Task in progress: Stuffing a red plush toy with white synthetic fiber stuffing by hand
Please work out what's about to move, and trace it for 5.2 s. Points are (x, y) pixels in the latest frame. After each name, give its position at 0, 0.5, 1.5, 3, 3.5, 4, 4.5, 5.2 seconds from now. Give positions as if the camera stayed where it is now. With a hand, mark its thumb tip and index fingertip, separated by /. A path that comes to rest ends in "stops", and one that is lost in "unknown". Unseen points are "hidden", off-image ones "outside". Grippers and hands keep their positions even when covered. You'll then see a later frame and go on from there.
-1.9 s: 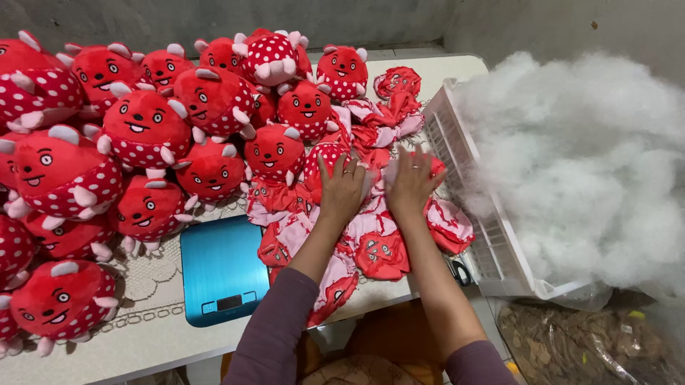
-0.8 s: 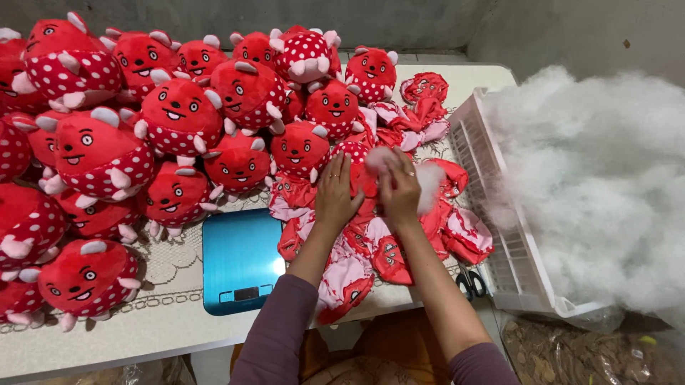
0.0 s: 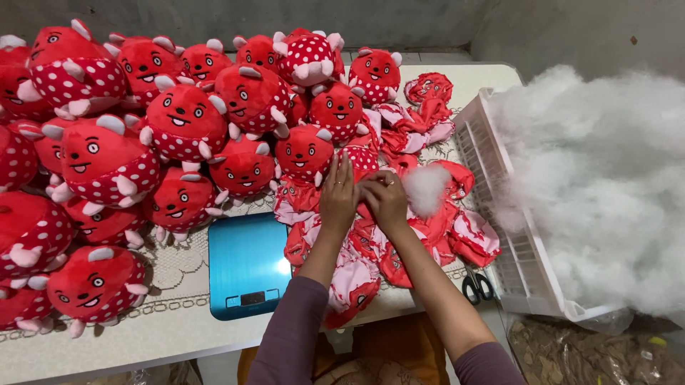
left hand: (355, 180)/(352, 161) (358, 186)/(357, 166) (354, 183)/(364, 167) (345, 186)/(353, 159) (353, 187)/(355, 172) (349, 193)/(358, 161) (359, 191)/(360, 175) (360, 190)/(366, 171)
right hand: (362, 187)/(363, 183) (368, 166)/(366, 155) (368, 157)/(364, 140) (376, 184)/(353, 149) (362, 171)/(347, 150) (358, 182)/(352, 149) (369, 176)/(347, 150) (372, 184)/(350, 147)

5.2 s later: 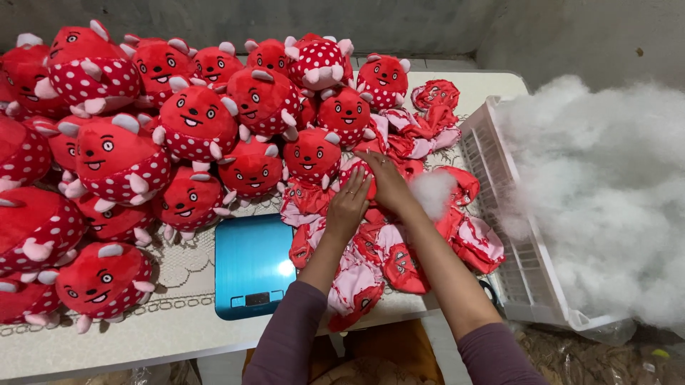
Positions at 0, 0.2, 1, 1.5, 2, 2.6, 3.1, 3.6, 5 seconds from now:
left hand: (365, 195)/(371, 176) (364, 195)/(369, 178) (344, 188)/(342, 163) (355, 189)/(359, 170) (359, 189)/(361, 181) (354, 191)/(357, 185) (358, 195)/(361, 177) (352, 189)/(355, 166) (351, 193)/(359, 187)
right hand: (377, 189)/(355, 152) (371, 180)/(354, 155) (376, 192)/(374, 161) (373, 190)/(372, 183) (374, 188)/(374, 165) (367, 189)/(363, 184) (367, 190)/(366, 184) (362, 193)/(360, 178) (368, 190)/(360, 179)

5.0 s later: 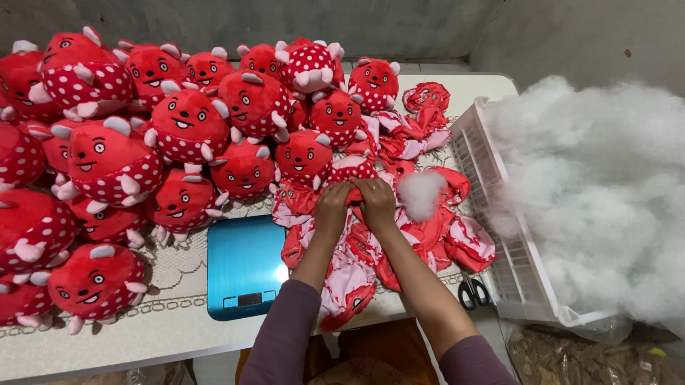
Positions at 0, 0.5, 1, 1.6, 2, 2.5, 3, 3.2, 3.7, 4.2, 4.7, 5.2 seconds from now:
left hand: (345, 193)/(353, 187) (355, 192)/(348, 165) (350, 193)/(354, 174) (340, 196)/(348, 165) (341, 198)/(352, 173) (348, 187)/(359, 169) (345, 195)/(354, 179) (347, 193)/(361, 171) (340, 193)/(346, 166) (352, 190)/(349, 166) (344, 188)/(347, 182) (343, 190)/(354, 167)
right hand: (361, 190)/(353, 179) (360, 188)/(352, 175) (355, 175)/(344, 148) (367, 195)/(349, 155) (363, 177)/(344, 151) (354, 194)/(348, 154) (358, 177)/(344, 156) (360, 180)/(350, 145) (359, 208)/(358, 168) (362, 191)/(355, 177) (363, 191)/(354, 173) (364, 189)/(354, 171)

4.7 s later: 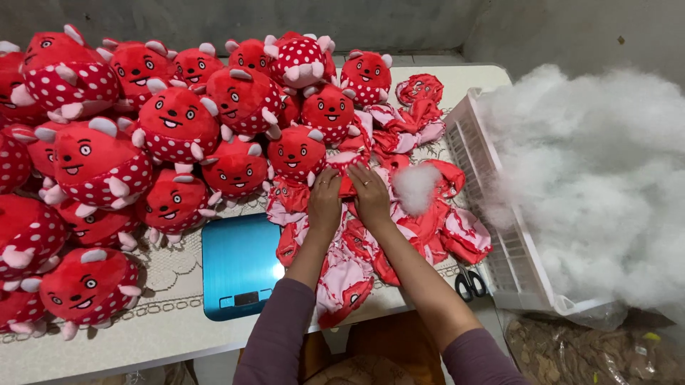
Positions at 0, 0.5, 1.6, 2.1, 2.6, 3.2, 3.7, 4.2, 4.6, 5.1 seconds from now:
small white fiber tuft: hidden hidden hidden hidden hidden hidden hidden hidden (373, 193) (349, 185)
left hand: (337, 184)/(341, 179) (337, 187)/(347, 163) (393, 196)/(406, 162) (400, 183)/(401, 173) (392, 184)/(392, 183) (383, 181)/(383, 178) (379, 186)/(377, 186) (377, 185)/(376, 184) (385, 188)/(372, 182) (350, 190)/(343, 167)
right hand: (357, 187)/(347, 169) (358, 185)/(347, 166) (405, 200)/(402, 183) (394, 201)/(385, 170) (401, 187)/(398, 162) (391, 182)/(387, 165) (391, 187)/(392, 172) (403, 182)/(401, 170) (423, 179)/(436, 167) (349, 198)/(345, 179)

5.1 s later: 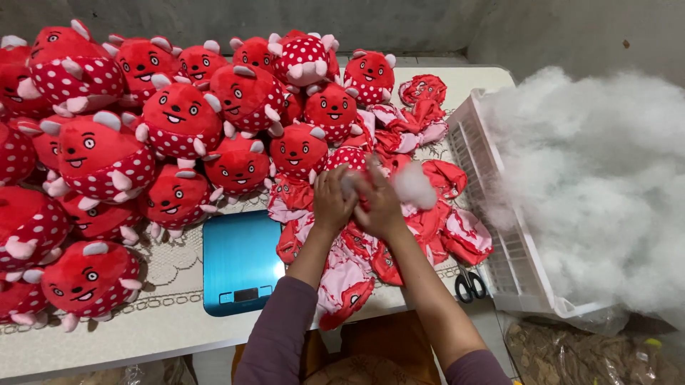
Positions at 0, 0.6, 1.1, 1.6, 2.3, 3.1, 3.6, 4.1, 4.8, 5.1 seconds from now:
small white fiber tuft: (350, 184) (348, 184) (368, 177) hidden hidden hidden hidden hidden hidden hidden
left hand: (351, 189)/(344, 166) (343, 183)/(341, 158) (349, 186)/(344, 157) (343, 181)/(337, 160) (346, 180)/(345, 160) (349, 185)/(349, 165) (351, 185)/(352, 162) (353, 191)/(359, 167) (355, 195)/(351, 172) (357, 196)/(354, 172)
right hand: (351, 197)/(346, 177) (348, 193)/(343, 182) (366, 183)/(363, 175) (352, 194)/(347, 183) (354, 173)/(347, 151) (349, 160)/(343, 154) (370, 176)/(348, 147) (360, 173)/(348, 144) (357, 171)/(338, 144) (360, 171)/(342, 149)

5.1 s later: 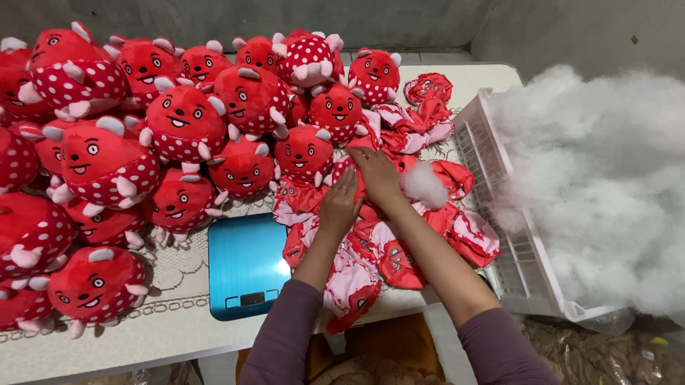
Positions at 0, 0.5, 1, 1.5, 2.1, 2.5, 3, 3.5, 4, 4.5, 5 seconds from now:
left hand: (362, 197)/(359, 173) (351, 189)/(356, 165) (350, 188)/(345, 160) (348, 192)/(348, 166) (347, 190)/(356, 178) (349, 187)/(358, 166) (349, 188)/(359, 169) (342, 186)/(350, 182) (343, 187)/(349, 164) (347, 189)/(359, 166) (347, 187)/(358, 167)
right hand: (365, 172)/(347, 150) (367, 193)/(353, 148) (365, 199)/(361, 156) (363, 183)/(358, 174) (374, 185)/(364, 174) (365, 191)/(362, 169) (368, 188)/(365, 174) (359, 186)/(357, 170) (361, 187)/(356, 181) (363, 178)/(359, 150) (359, 171)/(345, 146)

